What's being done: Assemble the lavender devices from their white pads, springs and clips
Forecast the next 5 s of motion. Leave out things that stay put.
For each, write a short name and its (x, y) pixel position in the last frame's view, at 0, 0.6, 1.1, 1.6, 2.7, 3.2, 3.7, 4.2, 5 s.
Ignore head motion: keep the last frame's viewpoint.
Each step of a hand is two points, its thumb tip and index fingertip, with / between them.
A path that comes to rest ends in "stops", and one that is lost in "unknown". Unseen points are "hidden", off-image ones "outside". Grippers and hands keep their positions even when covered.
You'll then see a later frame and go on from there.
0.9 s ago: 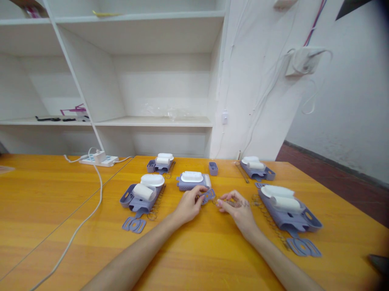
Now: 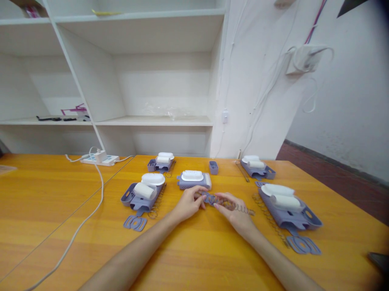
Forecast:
left hand: (208, 196)/(209, 191) (207, 193)/(203, 182) (210, 197)/(206, 187) (211, 199)/(209, 188) (212, 203)/(210, 189) (213, 202)/(211, 189) (212, 203)/(211, 189) (212, 203)/(211, 189) (211, 200)/(211, 191)

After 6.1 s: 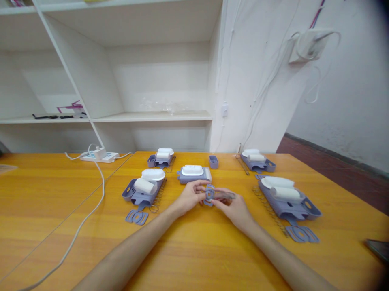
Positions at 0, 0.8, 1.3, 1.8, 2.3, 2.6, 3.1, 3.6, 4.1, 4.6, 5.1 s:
long metal coil spring: (224, 195) (213, 183) (212, 191) (216, 190) (218, 193) (221, 193) (215, 187) (213, 184) (222, 176) (216, 174) (203, 172)
left hand: (211, 196)/(211, 185) (210, 194)/(210, 183) (210, 195)/(211, 184) (209, 197)/(211, 185) (210, 196)/(211, 185) (210, 195)/(209, 185) (209, 195)/(209, 185) (208, 197)/(208, 186) (208, 192)/(204, 180) (210, 194)/(209, 187) (211, 196)/(205, 186)
right hand: (213, 200)/(212, 192) (215, 195)/(215, 197) (214, 195)/(215, 199) (213, 195)/(215, 198) (214, 196)/(213, 198) (215, 195)/(216, 202) (214, 195)/(216, 200) (215, 196)/(216, 201) (213, 194)/(212, 188) (210, 200)/(210, 189) (213, 195)/(212, 193)

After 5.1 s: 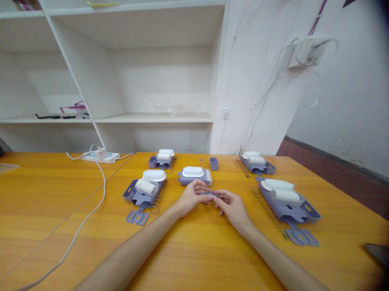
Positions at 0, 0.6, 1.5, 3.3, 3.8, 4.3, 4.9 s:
long metal coil spring: (204, 173) (205, 173) (225, 189) (214, 184) (228, 188) (228, 189) (231, 190)
flat lavender slotted clip: (211, 194) (213, 193) (215, 193) (217, 172) (242, 175) (246, 182) (250, 186)
lavender end cap: (213, 164) (213, 164) (213, 164) (205, 190) (205, 191) (197, 182) (200, 184)
left hand: (212, 197)/(205, 187) (211, 193)/(203, 184) (207, 185)/(207, 189) (211, 200)/(207, 182) (211, 193)/(206, 193) (199, 181)/(201, 177) (202, 182)/(201, 175)
right hand: (214, 197)/(212, 194) (224, 191)/(231, 176) (228, 188)/(223, 183) (214, 191)/(212, 187) (225, 183)/(222, 183) (218, 190)/(221, 188) (219, 188)/(222, 188)

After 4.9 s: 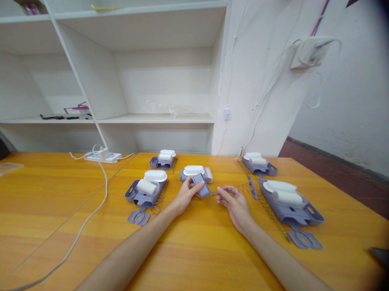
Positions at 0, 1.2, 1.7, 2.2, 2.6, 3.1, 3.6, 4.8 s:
long metal coil spring: (232, 191) (234, 194) (233, 194) (233, 194) (231, 194) (231, 194) (231, 195) (205, 175)
flat lavender slotted clip: (252, 188) (254, 193) (252, 193) (252, 194) (248, 191) (248, 194) (248, 196) (221, 174)
lavender end cap: (201, 185) (206, 189) (208, 191) (207, 192) (208, 193) (207, 192) (208, 193) (188, 179)
left hand: (203, 183)/(202, 176) (206, 187)/(206, 178) (210, 192)/(208, 182) (209, 192)/(206, 182) (210, 194)/(207, 182) (210, 193)/(207, 182) (210, 195)/(208, 183) (184, 175)/(185, 172)
right hand: (220, 189)/(223, 189) (219, 191)/(220, 191) (217, 191)/(218, 191) (216, 193)/(217, 192) (214, 195)/(214, 194) (214, 194)/(214, 197) (213, 194)/(213, 198) (223, 190)/(222, 189)

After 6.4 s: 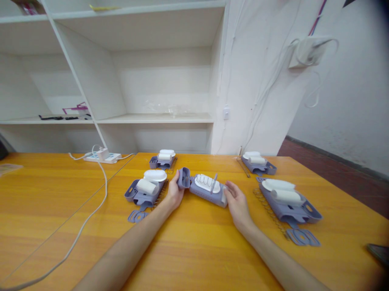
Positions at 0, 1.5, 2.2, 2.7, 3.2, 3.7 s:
lavender device body with white pad: (208, 190) (223, 181) (219, 183) (221, 182) (224, 179) (224, 180)
right hand: (225, 188)/(225, 181) (223, 190)/(232, 177) (221, 192)/(228, 175) (224, 192)/(229, 175) (226, 190)/(234, 175) (225, 189)/(234, 175)

